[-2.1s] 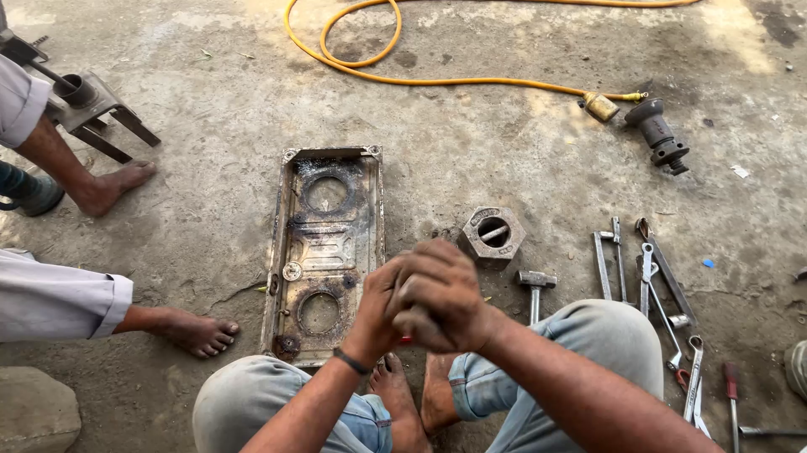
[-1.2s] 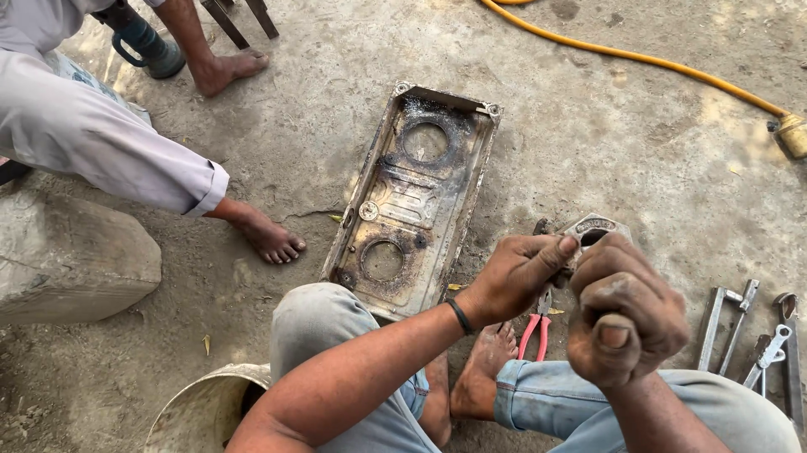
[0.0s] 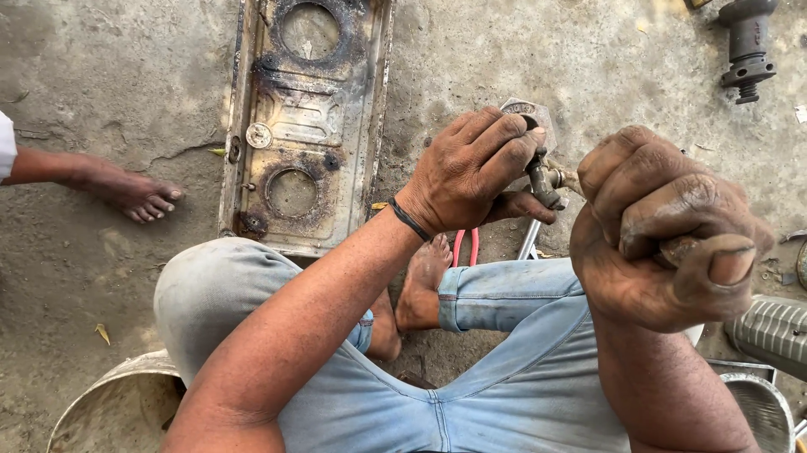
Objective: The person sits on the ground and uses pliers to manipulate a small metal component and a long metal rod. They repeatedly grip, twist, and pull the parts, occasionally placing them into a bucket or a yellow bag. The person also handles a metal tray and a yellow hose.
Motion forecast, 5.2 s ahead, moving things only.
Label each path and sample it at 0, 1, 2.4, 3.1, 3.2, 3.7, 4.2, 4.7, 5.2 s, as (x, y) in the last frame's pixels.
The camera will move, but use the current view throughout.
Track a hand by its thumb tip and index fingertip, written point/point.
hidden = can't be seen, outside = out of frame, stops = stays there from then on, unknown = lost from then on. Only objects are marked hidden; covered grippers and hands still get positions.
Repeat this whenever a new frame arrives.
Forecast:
long rusty metal pipe: (574, 181) hidden (572, 186) (574, 177) (569, 176) (572, 180) (557, 177) (549, 182) (582, 180)
small brass gas valve: (543, 180) (545, 197) (546, 191) (557, 176) (554, 178) (541, 187) (542, 169) (533, 173) (541, 174)
left hand: (548, 221)/(539, 137) (538, 238)/(584, 163) (521, 220)/(556, 147) (563, 199)/(564, 143) (570, 169)/(558, 128) (532, 186)/(569, 133) (577, 193)/(539, 163) (516, 119)/(515, 113) (583, 183)/(566, 157)
right hand: (738, 248)/(634, 253) (703, 257)/(619, 241) (694, 267)/(621, 253) (724, 237)/(632, 228) (720, 230)/(634, 234) (735, 239)/(639, 242) (694, 245)/(625, 243) (685, 250)/(628, 247) (725, 253)/(659, 230)

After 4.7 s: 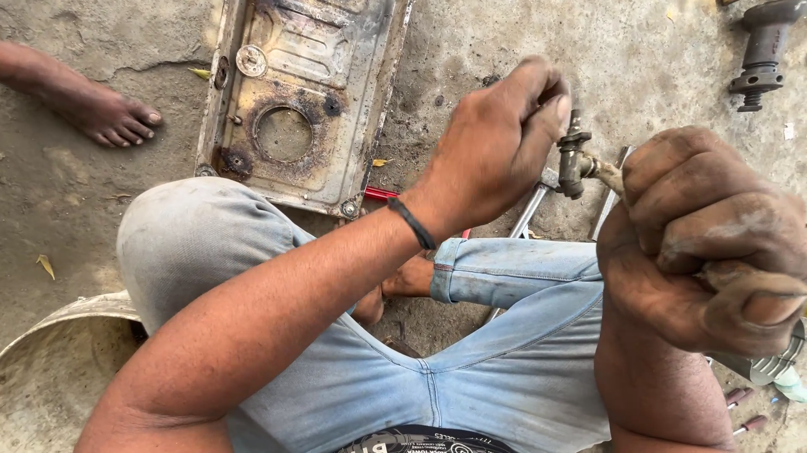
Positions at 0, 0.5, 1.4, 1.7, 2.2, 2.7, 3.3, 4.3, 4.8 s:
long rusty metal pipe: (612, 176) (629, 177) (653, 178) (685, 167) (673, 169) (688, 167) (670, 177) outside outside
small brass gas valve: (572, 157) (580, 160) (592, 164) (601, 159) (600, 154) (615, 166) (592, 156) (533, 161) (526, 166)
left hand: (572, 91)/(567, 83) (630, 179)/(615, 146) (607, 147)/(597, 121) (592, 142)/(569, 190) (624, 160)/(599, 139) (598, 172)/(619, 139) (607, 147)/(587, 134) (546, 124)/(560, 156) (541, 121)/(558, 149)
right hand: (780, 286)/(681, 261) (801, 289)/(711, 245) outside/(709, 257) (805, 282)/(732, 246) outside/(719, 247) outside/(742, 243) outside/(711, 248) outside/(726, 243) outside/(743, 234)

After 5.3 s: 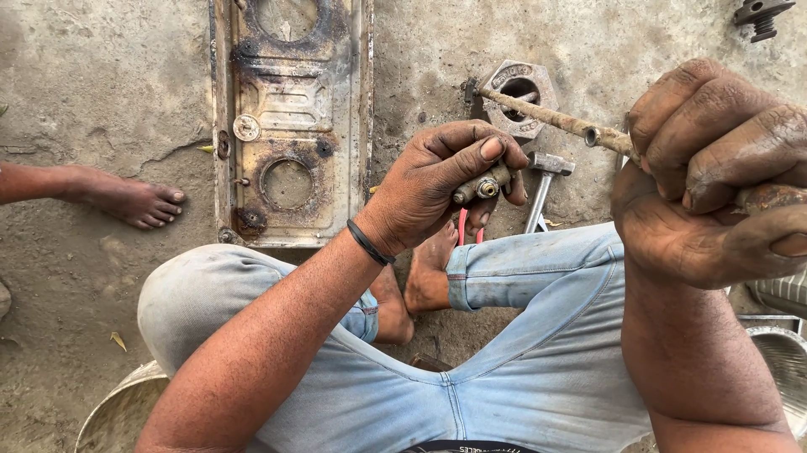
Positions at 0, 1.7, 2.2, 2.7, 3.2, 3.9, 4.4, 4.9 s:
long rusty metal pipe: (612, 140) (628, 83) (549, 92) (530, 118) stops
small brass gas valve: (483, 186) (517, 146) (530, 139) (513, 116) (505, 101) (415, 92) (443, 92) (438, 104)
red-handled pliers: (470, 226) (470, 226) (470, 226) (472, 196) (469, 192) (487, 202) (470, 193) (461, 209)
left hand: (488, 143)/(515, 162) (508, 178)/(514, 126) (515, 132)/(523, 117) (502, 134)/(514, 91) (494, 115)/(508, 76) (404, 52)/(426, 45) (433, 71)/(446, 52) (425, 44)/(467, 70)
right hand: outside/(699, 197) outside (580, 117)/(582, 118) (451, 224)/(482, 209) (451, 223)/(489, 206) (451, 225)/(442, 231) (436, 228)/(424, 229) (429, 241)/(428, 235)

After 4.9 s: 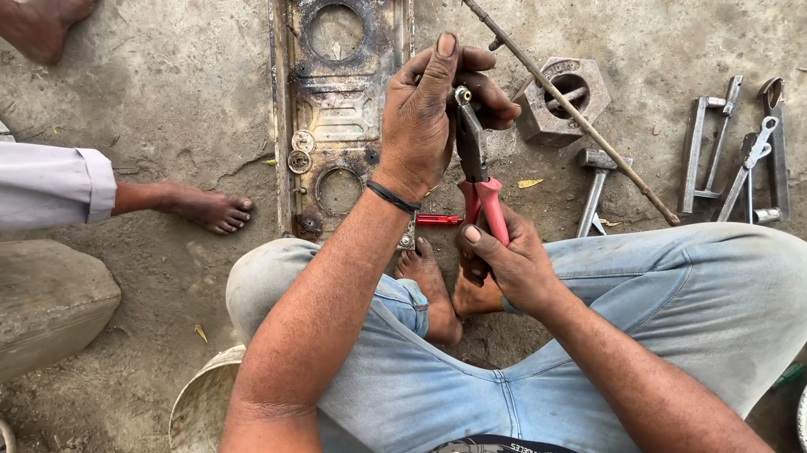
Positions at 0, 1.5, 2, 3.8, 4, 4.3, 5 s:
small brass gas valve: (459, 97) (429, 82) (418, 80) hidden hidden hidden (135, 401)
red-handled pliers: (479, 184) (528, 160) (562, 145) (472, 185) (407, 266) (330, 408) (406, 351)
left hand: (440, 44)/(484, 62) (446, 42)/(452, 55) (382, 37)/(436, 34) (456, 64)/(450, 65) (313, 108)/(299, 105) (148, 313)/(142, 315) (124, 416)/(121, 381)
right hand: (466, 231)/(466, 227) (494, 196)/(501, 195) (514, 192)/(522, 195) (483, 195)/(483, 187) (498, 187)/(492, 177) (533, 155)/(523, 149) (548, 156)/(540, 157)

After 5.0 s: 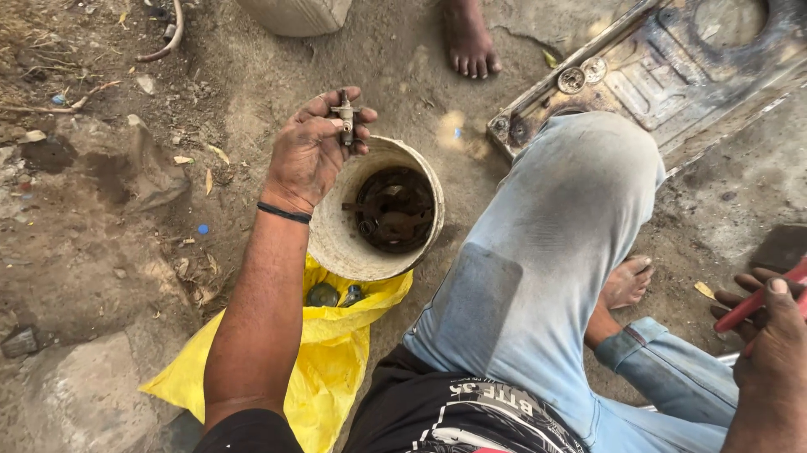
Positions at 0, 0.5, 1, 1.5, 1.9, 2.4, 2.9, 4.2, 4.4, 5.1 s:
small brass gas valve: (345, 118) (432, 118) (650, 212) (673, 213) (699, 197) (723, 184) (745, 174) outside outside (679, 223)
red-handled pliers: (769, 296) outside (770, 262) (733, 263) (732, 257) (748, 258) (749, 255) outside outside (677, 273)
tray-like metal stove body with two holes: (656, 78) (656, 78) (656, 78) (656, 78) (656, 78) (656, 78) (656, 78) (601, 78) (635, 44) (677, 52)
left hand: (335, 118)/(350, 94) (453, 107)/(469, 93) (759, 226)/(772, 216) (800, 247)/outside outside outside outside (524, 243)/(525, 228) (569, 190)/(565, 173) (652, 187)/(634, 200)
right hand: (774, 286)/(754, 280) (763, 279)/(759, 264) (734, 292)/(763, 265) (715, 294)/(731, 267) (700, 285)/(712, 272) (698, 286)/(696, 302) (692, 276)/(704, 305) outside/(789, 287) (774, 276)/(752, 293) (651, 294)/(654, 305)

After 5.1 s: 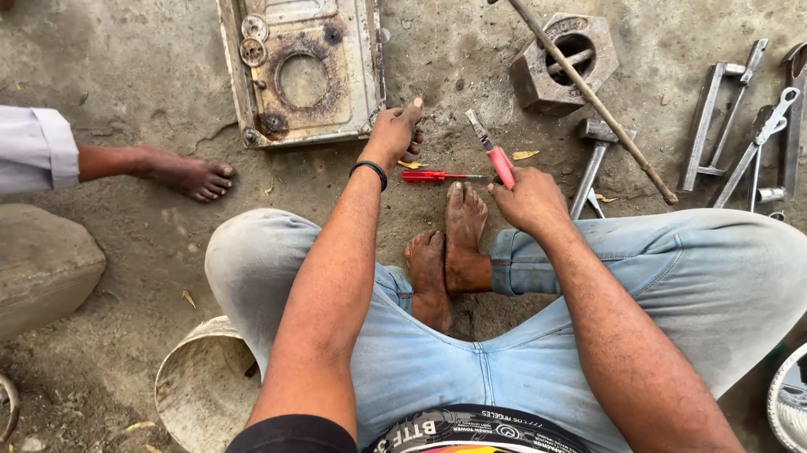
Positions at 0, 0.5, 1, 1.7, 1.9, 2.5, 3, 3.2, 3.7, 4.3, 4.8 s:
long rusty metal pipe: (577, 81) (545, 48) (543, 67) (382, 102) (337, 118) hidden hidden hidden hidden hidden (627, 183)
small brass gas valve: (447, 124) (422, 177) stops
red-handled pliers: (494, 154) (597, 42) (578, 101) (511, 128) (498, 144) (527, 177) (564, 203) (585, 246) (600, 244) (603, 264) (611, 264)
left hand: (419, 104)/(423, 121) (427, 109)/(390, 106) (448, 98)/(423, 87) outside outside outside (555, 62)/(600, 41) (611, 120)/(643, 86) (640, 168)/(652, 115) (632, 202)/(636, 162) (632, 193)/(616, 160)
right hand: (490, 190)/(506, 191) (571, 80)/(573, 80) (558, 124)/(580, 120) (489, 163)/(495, 143) (477, 173)/(479, 149) (503, 242)/(503, 180) (553, 296)/(543, 214) (577, 345)/(566, 248) (577, 320)/(579, 252) (596, 343)/(582, 292) (603, 345)/(590, 283)

